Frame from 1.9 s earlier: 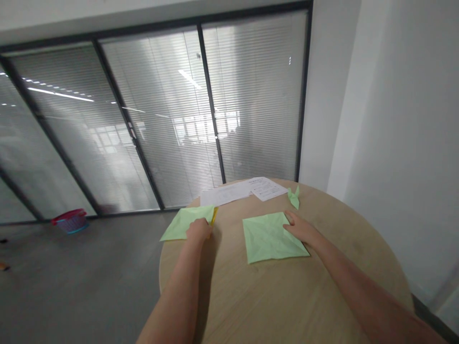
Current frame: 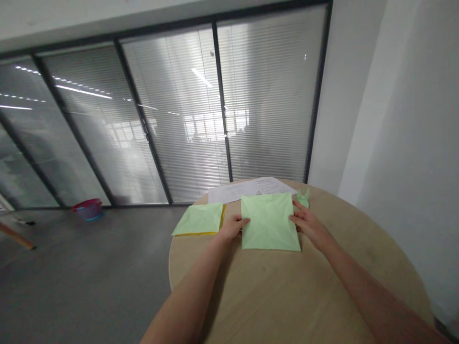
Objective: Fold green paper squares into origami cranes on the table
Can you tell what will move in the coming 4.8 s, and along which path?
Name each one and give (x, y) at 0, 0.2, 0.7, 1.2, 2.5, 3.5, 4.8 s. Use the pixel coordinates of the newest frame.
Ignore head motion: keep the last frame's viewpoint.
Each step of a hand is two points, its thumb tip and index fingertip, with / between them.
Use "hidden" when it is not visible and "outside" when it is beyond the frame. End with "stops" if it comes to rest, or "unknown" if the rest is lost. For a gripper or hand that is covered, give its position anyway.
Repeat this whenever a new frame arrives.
green paper square: (269, 223) (268, 226) (270, 239) (262, 256) (271, 240) (269, 241) (268, 242)
left hand: (253, 220)/(251, 224) (252, 220)/(251, 224) (243, 227)/(248, 227) (258, 233)/(263, 233) (270, 243)/(264, 231) (257, 231)/(255, 226) (260, 210)/(257, 222)
right hand: (289, 216)/(290, 203) (285, 223)/(280, 215) (292, 228)/(283, 228) (291, 221)/(281, 222) (276, 237)/(273, 223) (284, 223)/(283, 224) (278, 216)/(278, 221)

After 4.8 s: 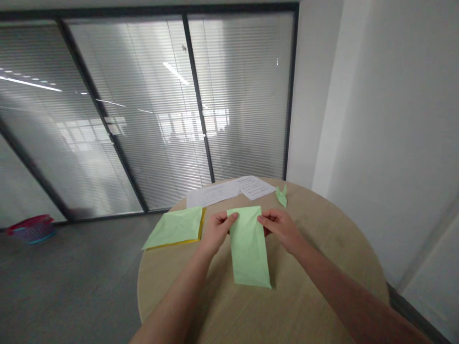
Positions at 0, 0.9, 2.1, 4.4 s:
green paper square: (249, 246) (245, 224) (245, 210) hidden
left hand: (238, 214)/(237, 226) (226, 208)/(225, 209) (231, 215)/(220, 199) unknown
right hand: (256, 217)/(257, 223) (253, 228)/(254, 228) (265, 210)/(263, 212) unknown

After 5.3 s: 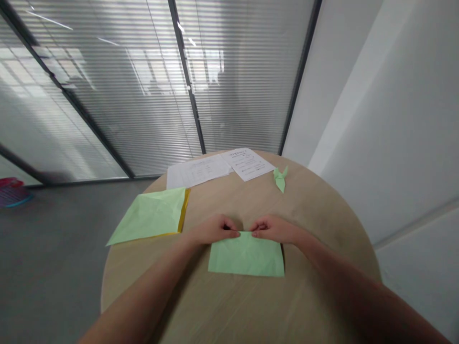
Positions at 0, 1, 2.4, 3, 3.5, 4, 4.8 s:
green paper square: (247, 254) (244, 245) (245, 231) (242, 233) (242, 233) (253, 248) (249, 244)
left hand: (239, 236)/(229, 242) (230, 224)/(230, 228) (238, 245)/(238, 218) (215, 249)/(225, 213) (213, 233)/(231, 221) unknown
right hand: (251, 237)/(250, 239) (252, 224)/(257, 228) (260, 245)/(258, 239) (276, 242)/(273, 236) (274, 232)/(271, 232) (256, 234)/(251, 218) (263, 237)/(264, 229)

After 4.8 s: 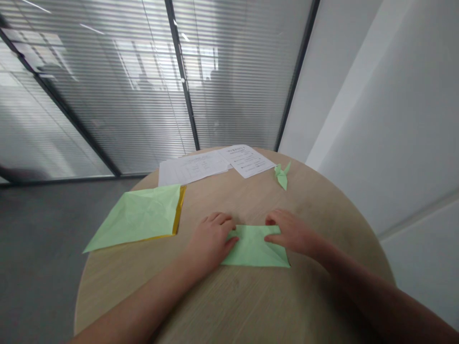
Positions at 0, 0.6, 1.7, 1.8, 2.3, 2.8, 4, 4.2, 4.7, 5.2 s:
green paper square: (252, 246) (237, 258) (235, 249) (239, 246) (244, 230) (237, 256) (250, 226) (252, 234) (249, 222) (247, 217)
left hand: (235, 237)/(235, 232) (235, 235)/(236, 243) (234, 229)/(236, 231) (231, 224)/(232, 224) (230, 216)/(235, 222) (234, 235)/(236, 241) (238, 228)/(236, 206) (250, 251)/(242, 206) (220, 209)/(226, 207) (223, 210)/(224, 223)
right hand: (267, 237)/(268, 228) (256, 242)/(254, 233) (258, 231)/(258, 228) (262, 222)/(264, 222) (257, 278)/(247, 276) (260, 232)/(254, 215) (258, 221)/(260, 228) (256, 226)/(260, 232) (272, 215)/(267, 214) (275, 209)/(270, 208)

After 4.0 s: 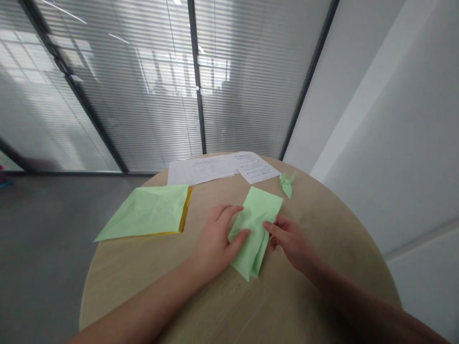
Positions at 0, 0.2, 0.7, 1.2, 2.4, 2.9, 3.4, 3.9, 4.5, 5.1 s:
green paper square: (255, 229) (257, 237) (254, 225) (252, 220) (248, 254) (238, 263) (238, 260) (252, 242) (253, 250) (254, 252)
left hand: (243, 230)/(242, 208) (253, 254)/(249, 208) (228, 210)/(232, 208) (230, 211)/(229, 223) (236, 239)/(233, 249) (236, 236)/(234, 246) (234, 240)/(237, 244) (228, 241)/(235, 235) (238, 249)/(248, 235) (240, 256)/(243, 245)
right hand: (262, 224)/(264, 232) (260, 229)/(264, 236) (277, 220)/(272, 219) (280, 215)/(275, 214) (274, 226)/(268, 226) (259, 242)/(259, 241) (261, 236)/(256, 229) (272, 222)/(271, 202) (263, 231)/(254, 225) (261, 232)/(251, 219)

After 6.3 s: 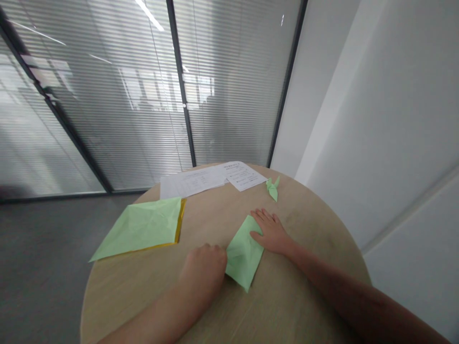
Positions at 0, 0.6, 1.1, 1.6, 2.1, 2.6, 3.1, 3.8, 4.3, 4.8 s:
green paper square: (245, 251) (242, 250) (230, 233) (221, 240) (223, 240) (224, 238) (226, 242) (235, 249) (236, 241) (237, 239)
left hand: (220, 261)/(221, 267) (240, 244)/(230, 238) (231, 230)/(225, 235) (220, 221)/(215, 233) (225, 219)/(226, 226) (224, 215)/(225, 217) (226, 224)/(227, 226) (232, 236)/(233, 245) (232, 241)/(238, 237) (230, 240)/(236, 239)
right hand: (252, 232)/(252, 212) (253, 224)/(252, 221) (248, 211)/(247, 213) (237, 217)/(238, 215) (241, 223)/(238, 215) (246, 223)/(240, 222) (251, 219)/(242, 221) (241, 238)/(241, 242) (246, 231)/(242, 233) (244, 230)/(240, 231)

